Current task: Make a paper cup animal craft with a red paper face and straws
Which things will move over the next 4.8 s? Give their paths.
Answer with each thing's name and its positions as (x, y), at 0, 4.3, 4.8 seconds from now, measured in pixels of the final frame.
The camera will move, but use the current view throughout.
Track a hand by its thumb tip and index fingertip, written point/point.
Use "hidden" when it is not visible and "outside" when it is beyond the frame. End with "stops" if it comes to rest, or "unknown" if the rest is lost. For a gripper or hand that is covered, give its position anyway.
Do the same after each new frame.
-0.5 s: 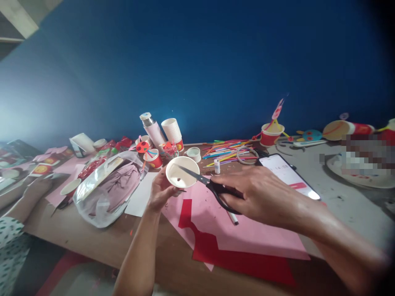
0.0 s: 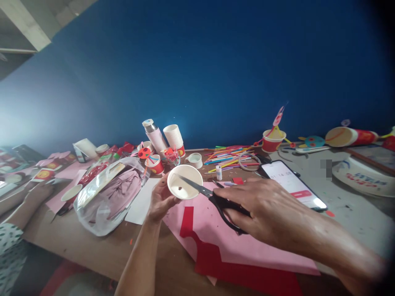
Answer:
black-handled scissors: (213, 197) (205, 189) (208, 188)
right hand: (230, 206)/(214, 197) (216, 190)/(206, 190) (211, 191)/(202, 188)

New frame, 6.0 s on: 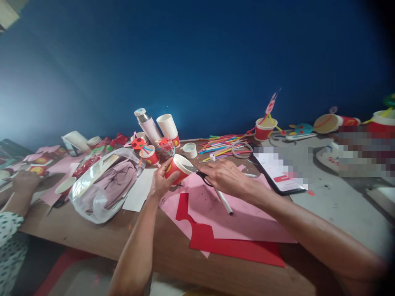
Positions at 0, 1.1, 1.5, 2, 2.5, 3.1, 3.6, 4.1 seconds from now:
black-handled scissors: (201, 174) (200, 176) (199, 175) (199, 174) (199, 165) (203, 175) (207, 177) (204, 173)
left hand: (179, 172)/(173, 158) (178, 172)/(173, 157) (178, 172)/(173, 157) (179, 172)/(173, 158) (172, 167)/(169, 157) (164, 171)/(170, 161) (172, 172)/(177, 163) (170, 171)/(174, 163)
right hand: (210, 174)/(200, 174) (203, 178)/(196, 176) (205, 179)/(196, 177) (208, 177)/(198, 174) (209, 170)/(197, 164) (220, 182)/(207, 180) (220, 183)/(217, 187) (215, 180)/(212, 182)

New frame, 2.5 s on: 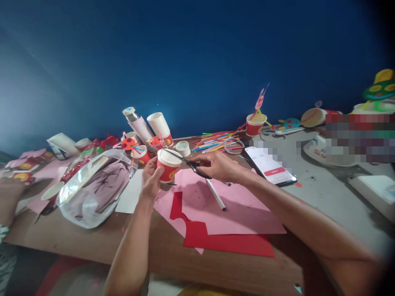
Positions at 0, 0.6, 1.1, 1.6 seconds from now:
black-handled scissors: (190, 164) (193, 173) (197, 175) (194, 171)
left hand: (162, 167)/(161, 157) (154, 171)/(161, 160) (163, 172)/(168, 162) (161, 171)/(166, 162)
right hand: (199, 168)/(188, 162) (210, 179)/(197, 178) (210, 181)/(208, 185) (206, 178)/(203, 180)

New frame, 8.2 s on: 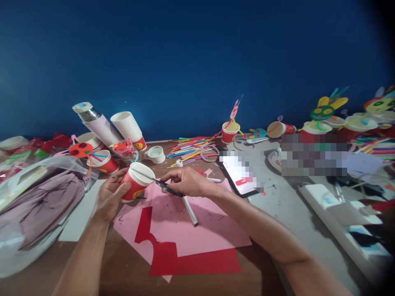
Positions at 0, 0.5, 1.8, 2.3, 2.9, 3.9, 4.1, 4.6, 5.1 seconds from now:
red paper cup with white inside: (137, 181) hidden (114, 190) (119, 196) (114, 197) (119, 192) (120, 192) (126, 193) (127, 192)
black-handled scissors: (161, 183) (165, 154) (148, 192) (137, 209) (137, 210) (143, 201) (147, 200) (152, 198) (155, 198)
right hand: (166, 188)/(159, 185) (166, 173)/(161, 154) (163, 199)/(144, 198) (148, 221)/(135, 217) (145, 225)/(142, 223) (145, 215)/(147, 213) (148, 214)/(144, 199) (153, 212)/(155, 198) (161, 217)/(159, 195)

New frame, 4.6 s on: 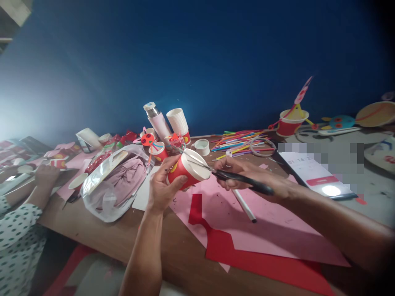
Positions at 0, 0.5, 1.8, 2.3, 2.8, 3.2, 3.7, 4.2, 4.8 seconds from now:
red paper cup with white inside: (189, 169) (190, 169) (182, 169) (208, 177) (212, 178) (214, 178) (190, 172) (170, 167) (168, 169)
black-handled scissors: (218, 173) (218, 176) (225, 145) (222, 156) (219, 157) (221, 154) (222, 151) (213, 182) (208, 187)
left hand: (185, 175)/(180, 158) (187, 176)/(182, 159) (165, 169)/(176, 159) (192, 179)/(195, 159) (190, 182)/(189, 166) (219, 198)/(223, 188) (192, 181)/(192, 183) (169, 174)/(172, 176) (167, 173)/(171, 175)
right hand: (224, 185)/(219, 175) (227, 194)/(221, 174) (230, 163)/(225, 155) (221, 175)/(220, 161) (229, 169)/(224, 157) (230, 170)/(224, 154) (221, 165)/(218, 156) (221, 192)/(216, 191) (211, 199)/(206, 192)

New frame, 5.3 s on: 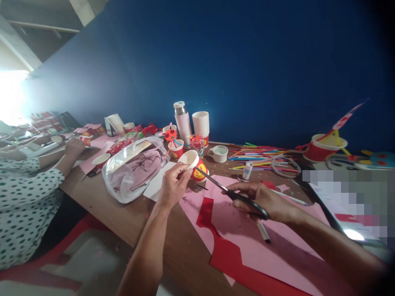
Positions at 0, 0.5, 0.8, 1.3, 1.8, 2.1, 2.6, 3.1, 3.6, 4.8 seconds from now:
black-handled scissors: (229, 192) (230, 190) (229, 191) (228, 191) (228, 192) (228, 192) (228, 192) (227, 193) (223, 196) (222, 198)
right hand: (232, 204)/(223, 195) (242, 204)/(230, 203) (239, 200)/(229, 203) (237, 201)/(229, 203) (238, 201)/(229, 203) (236, 201)/(229, 203) (236, 204)/(228, 203) (236, 204)/(228, 203) (224, 209)/(222, 204) (227, 217)/(224, 199)

